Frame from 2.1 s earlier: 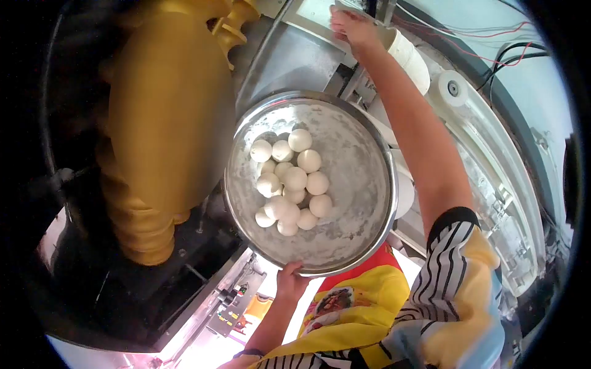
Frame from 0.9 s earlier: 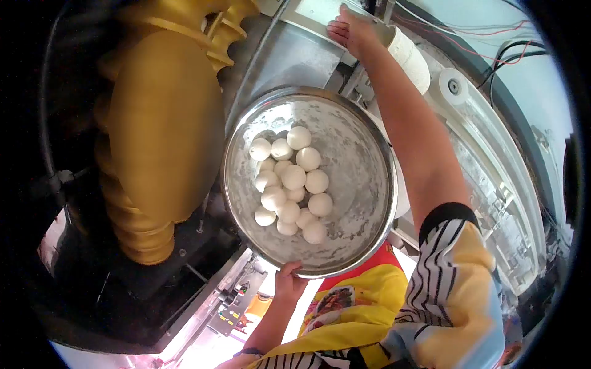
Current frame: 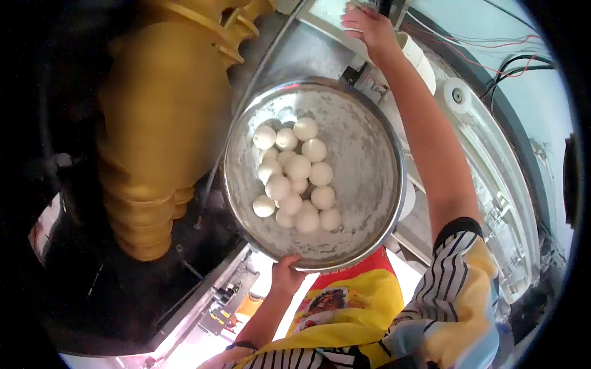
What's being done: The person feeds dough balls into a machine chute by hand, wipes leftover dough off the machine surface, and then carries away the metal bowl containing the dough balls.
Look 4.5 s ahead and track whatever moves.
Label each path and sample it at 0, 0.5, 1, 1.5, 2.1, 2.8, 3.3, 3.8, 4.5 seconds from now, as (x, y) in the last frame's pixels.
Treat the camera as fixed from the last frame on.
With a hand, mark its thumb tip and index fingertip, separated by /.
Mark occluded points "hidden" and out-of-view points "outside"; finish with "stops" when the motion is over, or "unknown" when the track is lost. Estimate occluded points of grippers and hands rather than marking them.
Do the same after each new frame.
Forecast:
white dough ball: hidden hidden hidden hidden hidden (342, 23) (353, 148) stops
white dough ball: hidden hidden hidden hidden hidden hidden hidden (350, 32) (332, 148)
right hand: (350, 8)/(346, 11) (354, 9)/(351, 20) (330, 26)/(332, 22) (356, 8)/(349, 20) (341, 12)/(342, 19) (326, 23)/(334, 17) (352, 7)/(344, 19) (340, 14)/(342, 21) (347, 8)/(345, 21)

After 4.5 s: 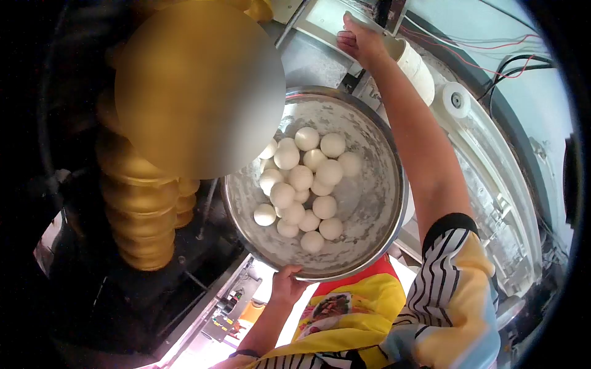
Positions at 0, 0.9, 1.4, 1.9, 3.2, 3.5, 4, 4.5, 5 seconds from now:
white dough ball: hidden hidden (334, 29) (320, 219) stops
white dough ball: hidden hidden hidden hidden hidden (337, 36) (319, 193) stops
white dough ball: hidden hidden hidden hidden hidden hidden hidden (341, 44) (317, 120)
left hand: (297, 268)/(300, 255) (301, 268)/(305, 252) (309, 266)/(313, 252) (312, 262)/(315, 255) (311, 265)/(314, 253) (309, 265)/(315, 254) (308, 264)/(312, 255) stops
right hand: (345, 16)/(343, 28) (342, 33)/(337, 37) (350, 14)/(345, 25) (328, 45)/(322, 45) (344, 16)/(341, 30) (331, 19)/(332, 25) (340, 15)/(338, 27) (324, 27)/(333, 24) (341, 15)/(339, 27)

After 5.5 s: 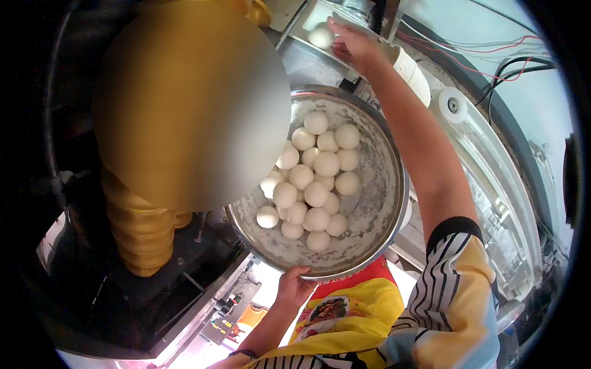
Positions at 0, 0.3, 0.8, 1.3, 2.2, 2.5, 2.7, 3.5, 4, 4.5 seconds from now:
large metal bowl: (317, 183) (316, 182) (317, 182) (318, 184) (306, 188) stops
white dough ball: (319, 37) (314, 91) (300, 146) stops
white dough ball: hidden hidden hidden (338, 50) (267, 181) stops
white dough ball: hidden hidden hidden hidden (326, 35) (325, 79) (289, 170) stops
white dough ball: hidden hidden hidden hidden hidden hidden hidden (330, 72) (353, 175) (353, 175)
right hand: (328, 23)/(330, 32) (305, 67)/(298, 64) (338, 21)/(336, 36) (326, 36)/(328, 35) (340, 20)/(337, 29) (319, 66)/(310, 64) (340, 19)/(335, 27) (326, 47)/(314, 47) (351, 23)/(345, 32) (320, 40)/(334, 39)

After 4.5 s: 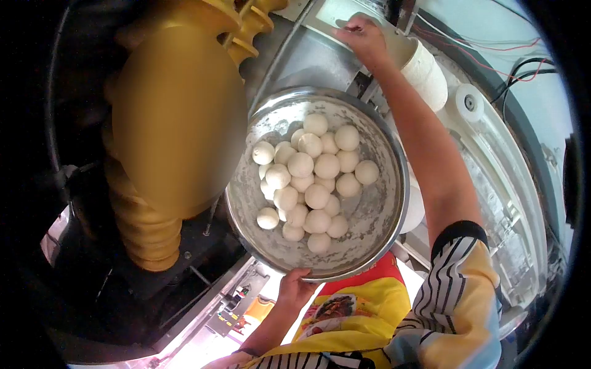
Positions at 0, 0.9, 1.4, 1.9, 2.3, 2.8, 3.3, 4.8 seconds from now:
white dough ball: hidden (336, 22) (286, 127) stops
white dough ball: hidden hidden hidden (335, 26) (353, 33) (356, 34) (358, 35) (366, 198)
white dough ball: hidden hidden hidden hidden hidden (322, 18) (346, 24) (306, 212)
right hand: (333, 31)/(347, 30) (334, 35)/(344, 11) (336, 80)/(333, 60) (345, 23)/(355, 17) (339, 35)/(355, 20) (338, 32)/(357, 17) (336, 31)/(357, 11) (339, 77)/(340, 42)

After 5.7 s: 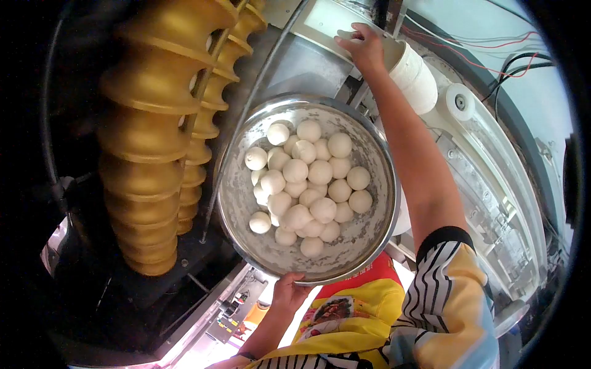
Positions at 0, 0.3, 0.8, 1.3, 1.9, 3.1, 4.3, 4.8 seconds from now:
white dough ball: hidden (314, 27) (349, 32) (347, 34) (355, 27) (343, 178) stops
white dough ball: hidden hidden hidden hidden (337, 24) (270, 226) stops
right hand: (335, 40)/(353, 28) (329, 36)/(348, 21) (333, 36)/(353, 23) (328, 36)/(354, 16) (335, 34)/(340, 16) (332, 31)/(350, 25) stops

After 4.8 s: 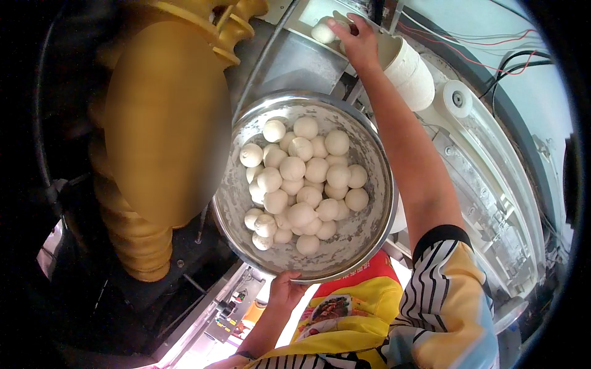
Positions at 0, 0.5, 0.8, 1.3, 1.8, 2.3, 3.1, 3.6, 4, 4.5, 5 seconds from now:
white dough ball: (323, 32) (323, 32) (323, 29) (323, 24) (318, 184) stops
right hand: (329, 25)/(348, 18) (327, 26)/(346, 16) (312, 37)/(331, 9) (318, 25)/(321, 8) (331, 32)/(349, 19) (337, 37)/(351, 29) (325, 33)/(349, 13) (325, 33)/(350, 13) (327, 30)/(351, 14) (328, 30)/(351, 15) (320, 34)/(346, 10)

